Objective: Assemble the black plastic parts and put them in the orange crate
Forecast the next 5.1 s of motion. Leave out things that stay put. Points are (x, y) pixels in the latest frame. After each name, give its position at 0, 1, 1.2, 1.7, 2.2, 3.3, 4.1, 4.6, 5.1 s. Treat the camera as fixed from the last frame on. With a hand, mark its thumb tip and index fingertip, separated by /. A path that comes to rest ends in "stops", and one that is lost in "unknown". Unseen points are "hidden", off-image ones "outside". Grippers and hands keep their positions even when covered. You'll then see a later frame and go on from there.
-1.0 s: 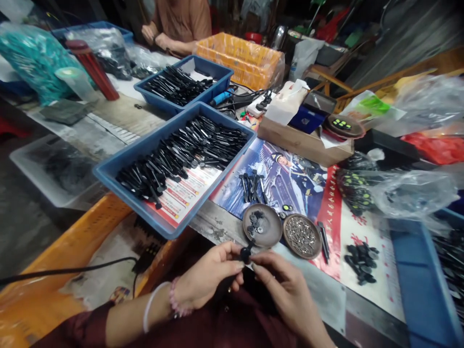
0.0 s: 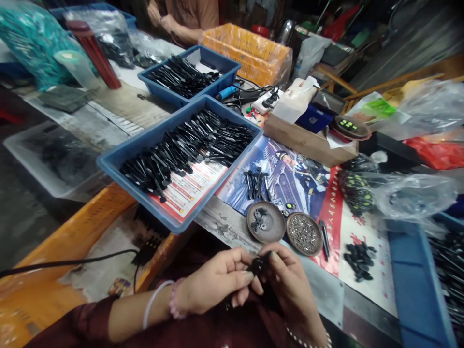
black plastic compass with green dot: (257, 265) (249, 282) (254, 272) (254, 258) (245, 256) (245, 235) (250, 248) (260, 254) (259, 251)
left hand: (256, 272)/(256, 272) (257, 286)/(256, 299) (252, 272)/(256, 271) (244, 265)/(256, 259) (243, 261)/(246, 259) (246, 241)/(244, 236) (246, 255)/(245, 246) (254, 263)/(256, 253) (254, 262)/(260, 256)
right hand: (263, 255)/(257, 257) (257, 272)/(255, 283) (260, 258)/(259, 271) (262, 242)/(264, 260) (277, 229)/(272, 233) (256, 245)/(251, 233) (251, 258)/(255, 250) (259, 258)/(265, 252) (260, 254)/(263, 254)

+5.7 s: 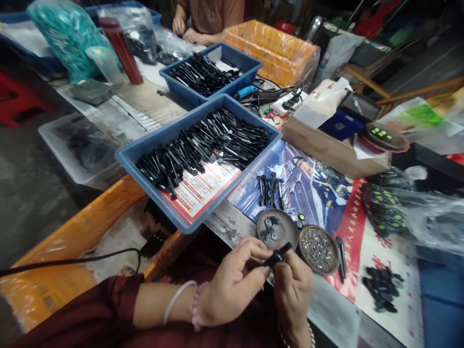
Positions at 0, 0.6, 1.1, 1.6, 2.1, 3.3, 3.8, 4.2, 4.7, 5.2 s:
black plastic compass with green dot: (276, 257) (276, 253) (269, 242) (264, 238) (261, 246) (272, 264) (268, 248) (269, 254) (270, 259) (260, 260)
left hand: (268, 268)/(274, 261) (271, 261)/(275, 254) (269, 249)/(266, 242) (261, 249)/(261, 242) (261, 254)/(260, 246) (264, 273)/(268, 264) (262, 258)/(267, 250) (267, 262)/(269, 251) (266, 269)/(265, 257) (261, 270)/(264, 260)
right hand: (278, 257)/(271, 270) (281, 248)/(273, 260) (275, 245)/(270, 252) (273, 251)/(268, 243) (274, 258)/(278, 246) (280, 263)/(271, 276) (272, 251)/(265, 260) (294, 242)/(322, 237) (276, 252)/(313, 240) (269, 255)/(261, 280)

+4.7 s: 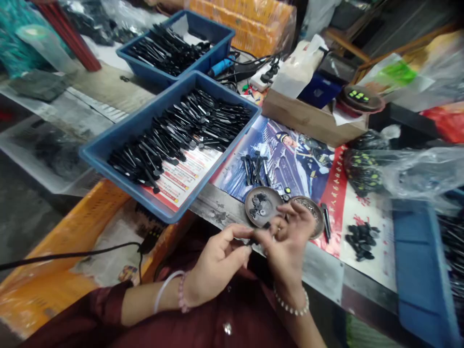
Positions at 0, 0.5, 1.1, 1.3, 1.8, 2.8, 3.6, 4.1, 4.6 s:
black plastic compass with green dot: (254, 237) (245, 240) (249, 242) (254, 247) (227, 226) (230, 235) (232, 239) (220, 245) (225, 233)
left hand: (250, 247)/(250, 237) (245, 249)/(248, 239) (244, 253)/(250, 245) (243, 256)/(252, 248) (226, 225)/(226, 218) (229, 248)/(228, 253) (228, 250)/(228, 259) (208, 272)/(231, 242) (227, 248)/(219, 256)
right hand: (258, 229)/(292, 213) (252, 233)/(248, 258) (251, 240)/(250, 261) (246, 247)/(245, 255) (231, 251)/(231, 266) (222, 261)/(231, 276) (223, 262)/(230, 276) (217, 281)/(220, 293) (216, 261)/(222, 275)

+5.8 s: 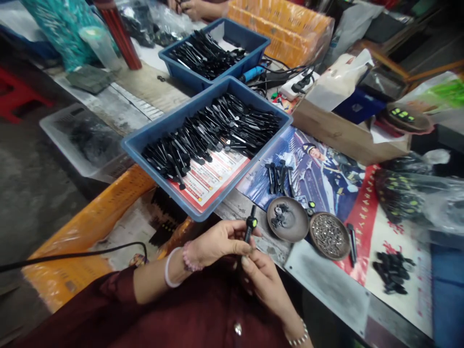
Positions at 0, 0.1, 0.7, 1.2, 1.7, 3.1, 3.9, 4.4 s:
black plastic compass with green dot: (250, 228) (250, 230) (255, 239) (253, 243) (251, 245) (244, 235) (249, 253) (246, 263)
left hand: (255, 250)/(260, 234) (255, 243)/(259, 236) (245, 255)/(252, 257) (249, 257)/(246, 266) (248, 258)/(249, 265) (243, 261)/(251, 246) (238, 257)/(251, 244) (232, 263)/(246, 261)
right hand: (243, 256)/(243, 271) (242, 253)/(244, 267) (251, 243)/(256, 258) (252, 251)/(256, 261) (246, 273)/(258, 292) (235, 268)/(244, 285) (257, 250)/(254, 251) (259, 261)/(256, 262)

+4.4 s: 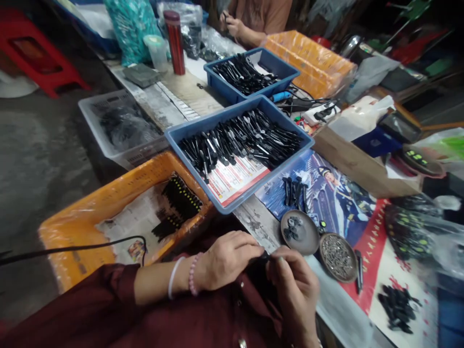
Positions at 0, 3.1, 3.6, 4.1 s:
black plastic compass with green dot: (262, 259) (160, 227) (165, 227) hidden
left hand: (252, 255)/(265, 255) (160, 216)/(158, 215) unknown

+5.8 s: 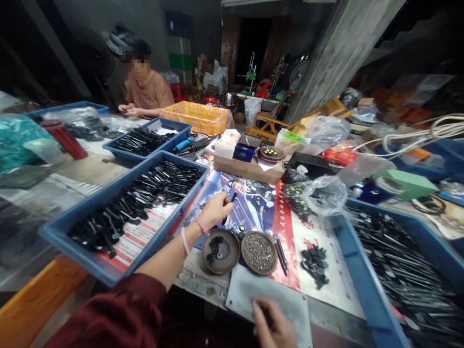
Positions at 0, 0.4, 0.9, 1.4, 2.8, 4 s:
black plastic compass leg with round head: (232, 200) (220, 260) (215, 270) (209, 280) (187, 288) (189, 296)
slim black plastic compass leg: (279, 253) (279, 251) (253, 263) (210, 282) (185, 287) (186, 294)
left hand: (232, 205)/(229, 207) (221, 270)/(216, 262) unknown

